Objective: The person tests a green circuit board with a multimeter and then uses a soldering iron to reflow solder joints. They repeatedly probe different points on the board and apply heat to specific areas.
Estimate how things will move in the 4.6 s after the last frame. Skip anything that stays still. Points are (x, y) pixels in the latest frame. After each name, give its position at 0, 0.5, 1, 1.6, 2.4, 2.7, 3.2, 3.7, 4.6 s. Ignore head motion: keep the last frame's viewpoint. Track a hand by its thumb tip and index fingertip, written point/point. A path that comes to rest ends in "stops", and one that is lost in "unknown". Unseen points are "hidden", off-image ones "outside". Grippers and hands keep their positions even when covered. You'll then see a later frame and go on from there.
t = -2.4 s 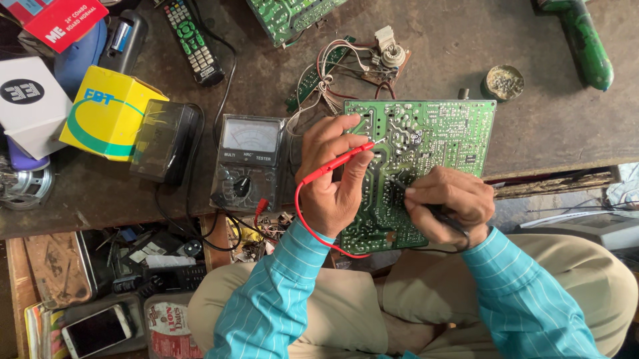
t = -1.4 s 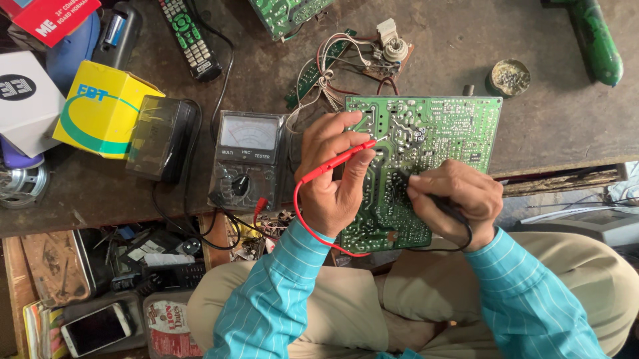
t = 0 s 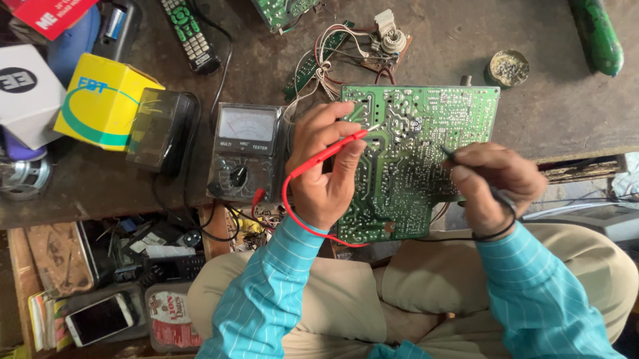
red multimeter probe: (332, 151) (348, 237) (365, 205) (363, 198) (374, 195) (373, 196) (369, 195) stops
black multimeter probe: (477, 179) (448, 220) (452, 214) (446, 219) (440, 205) (438, 202) (430, 200) (432, 203) (470, 169)
left hand: (361, 142)/(352, 127) (364, 220)/(352, 211) (388, 194)/(372, 183) (386, 184)/(370, 176) (394, 183)/(377, 172) (393, 183)/(376, 174) (386, 181)/(373, 173) stops
right hand: (461, 168)/(463, 164) (428, 205)/(438, 197) (435, 201)/(450, 196) (426, 204)/(441, 204) (420, 192)/(434, 193) (418, 189)/(432, 189) (411, 190)/(421, 186) (409, 185)/(418, 188) (440, 157)/(447, 153)

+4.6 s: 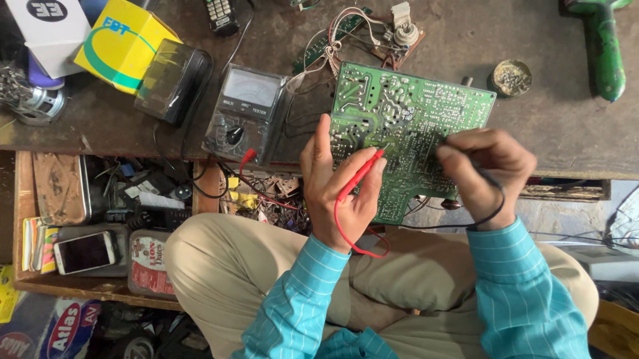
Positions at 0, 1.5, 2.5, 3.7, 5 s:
red multimeter probe: (361, 174) (369, 185) (369, 185) (363, 180) (363, 179)
black multimeter probe: (472, 168) (450, 152) (438, 157) (430, 194) (429, 193)
right hand: (444, 150)/(452, 148) (424, 154)/(453, 144) (412, 154)/(434, 149) (414, 179)/(424, 176) (412, 179)/(417, 176)

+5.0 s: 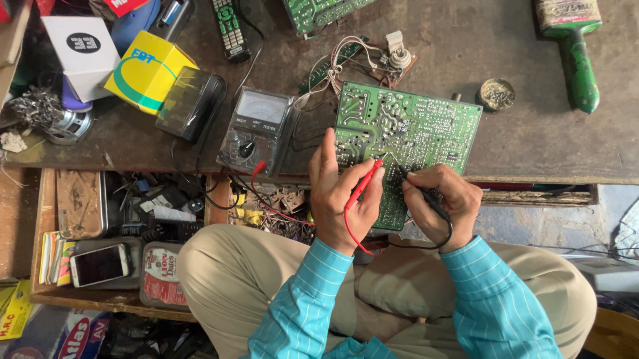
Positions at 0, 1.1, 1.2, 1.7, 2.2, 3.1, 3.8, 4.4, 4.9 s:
large green circuit board: (402, 153) (402, 153) (402, 153) (402, 153) (402, 153) (402, 153) (402, 153) (402, 155) (416, 122)
red multimeter probe: (364, 182) (356, 164) (364, 158) (367, 159) (368, 160) (388, 310) (487, 280) (529, 249) (516, 242)
black multimeter probe: (426, 195) (434, 187) (436, 184) (429, 181) (424, 182) (412, 301) (498, 301) (553, 246) (534, 239)
left hand: (382, 171)/(370, 159) (377, 155)/(367, 142) (384, 150)/(375, 137) (386, 150)/(379, 140) (386, 152)/(378, 142) (403, 317)/(405, 301) (287, 352)/(285, 345) (390, 225)/(401, 202) (404, 200)/(412, 172)
right hand: (409, 183)/(415, 180) (418, 175)/(426, 174) (420, 172)/(428, 169) (411, 168)/(419, 165) (407, 172)/(412, 166) (388, 307)/(394, 289) (485, 282)/(487, 279) (570, 255)/(546, 246) (549, 246)/(528, 242)

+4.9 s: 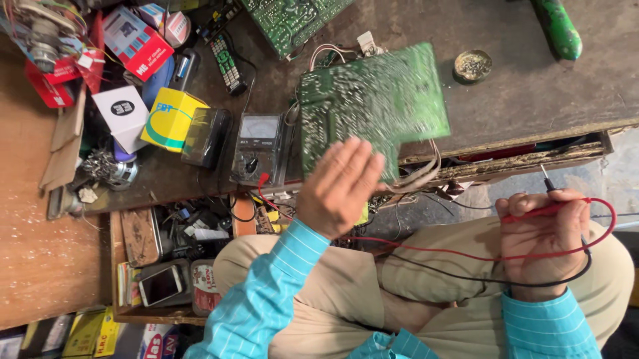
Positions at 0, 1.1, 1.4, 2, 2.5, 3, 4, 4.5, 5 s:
large green circuit board: (369, 110) (279, 26) (274, 23) (270, 23) (265, 23) (263, 20) (269, 27) (271, 28) (260, 30)
black multimeter probe: (559, 204) (558, 196) (554, 194) (547, 194) (544, 194) (542, 193) (543, 191) stops
left hand: (381, 185)/(378, 156) outside outside outside outside outside outside outside outside/(212, 0)
right hand: (580, 210)/(552, 209) (577, 221)/(556, 217) (576, 219)/(554, 217) (566, 219)/(546, 217) (562, 220)/(542, 215) (562, 218)/(541, 215) (562, 214)/(542, 213) (566, 215)/(545, 212) (568, 216)/(545, 213)

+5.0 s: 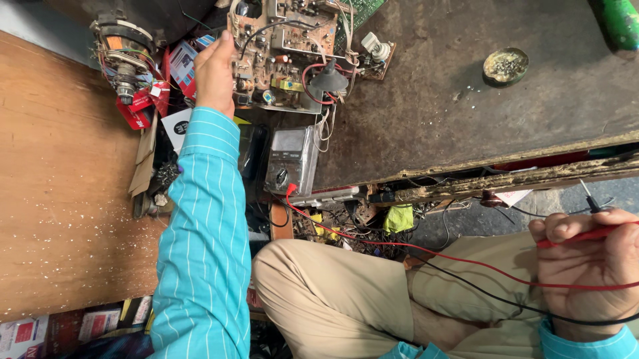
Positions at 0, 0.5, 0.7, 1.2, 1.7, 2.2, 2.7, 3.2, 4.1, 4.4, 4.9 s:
large green circuit board: (288, 52) (287, 52) (293, 55) (327, 72) (396, 103) (428, 118) stops
red multimeter probe: (582, 235) (582, 229) (582, 225) (585, 221) (597, 233) (599, 235) (562, 254) (426, 268) (425, 228) (387, 259) (343, 146)
black multimeter probe: (599, 211) (600, 205) (600, 207) (611, 213) (627, 230) (634, 239) (593, 270) (462, 278) (492, 258) (534, 201) (533, 123)
worn wooden tool drawer: (521, 176) (521, 176) (521, 176) (521, 176) (521, 176) (521, 176) (521, 176) (521, 176) (519, 187) (557, 186) (557, 186)
left hand: (226, 33)/(243, 31) (219, 42)/(234, 36) (233, 41)/(251, 35) (286, 58)/(297, 66) (418, 179)/(407, 151) (425, 198)/(433, 176) (439, 237)/(445, 206) (439, 280)/(434, 256) (430, 237)/(421, 231) (397, 254)/(390, 244) (358, 149)/(367, 143)
right hand: (628, 243)/(596, 238) (629, 236)/(596, 231) (624, 227)/(595, 224) (628, 213)/(600, 212) outside/(614, 210) outside/(617, 214) (574, 248)/(568, 235) (432, 280)/(439, 254) (460, 239)/(470, 219) (496, 190)/(519, 156) (512, 113)/(516, 83)

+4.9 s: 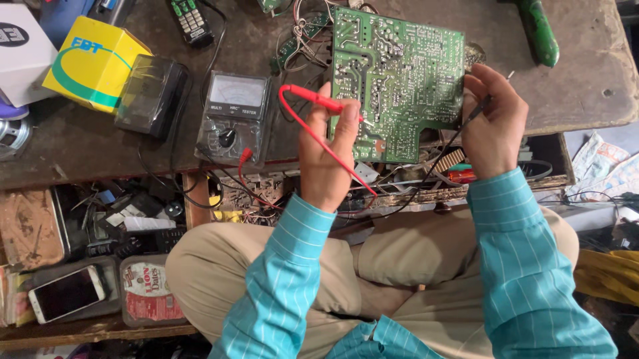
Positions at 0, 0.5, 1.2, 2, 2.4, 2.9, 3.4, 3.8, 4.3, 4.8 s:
large green circuit board: (397, 87) (405, 133) (407, 134) (421, 127) (417, 131) (414, 131) (413, 132) (413, 126) stops
red multimeter probe: (324, 102) (344, 197) (307, 176) (381, 79) (392, 82) (393, 82) (393, 84) (394, 82) (385, 80) (382, 79)
black multimeter probe: (481, 105) (488, 161) (493, 175) (457, 144) (453, 145) (450, 146) (446, 143) (445, 141) (438, 139) (445, 138)
left hand: (353, 107)/(350, 102) (361, 191)/(359, 182) (330, 162)/(326, 151) (418, 83)/(402, 73) (427, 91)/(405, 84) (427, 93)/(407, 88) (424, 92)/(406, 87) (419, 90)/(404, 83) (414, 88)/(398, 83) (415, 85)/(397, 83)
right hand: (466, 94)/(473, 67) (466, 151)/(488, 118) (484, 161)/(485, 140) (440, 124)/(456, 114) (435, 128)/(443, 119) (431, 126)/(441, 124) (427, 125)/(435, 120) (424, 123)/(432, 118) (418, 121)/(427, 118) (427, 120)/(436, 117)

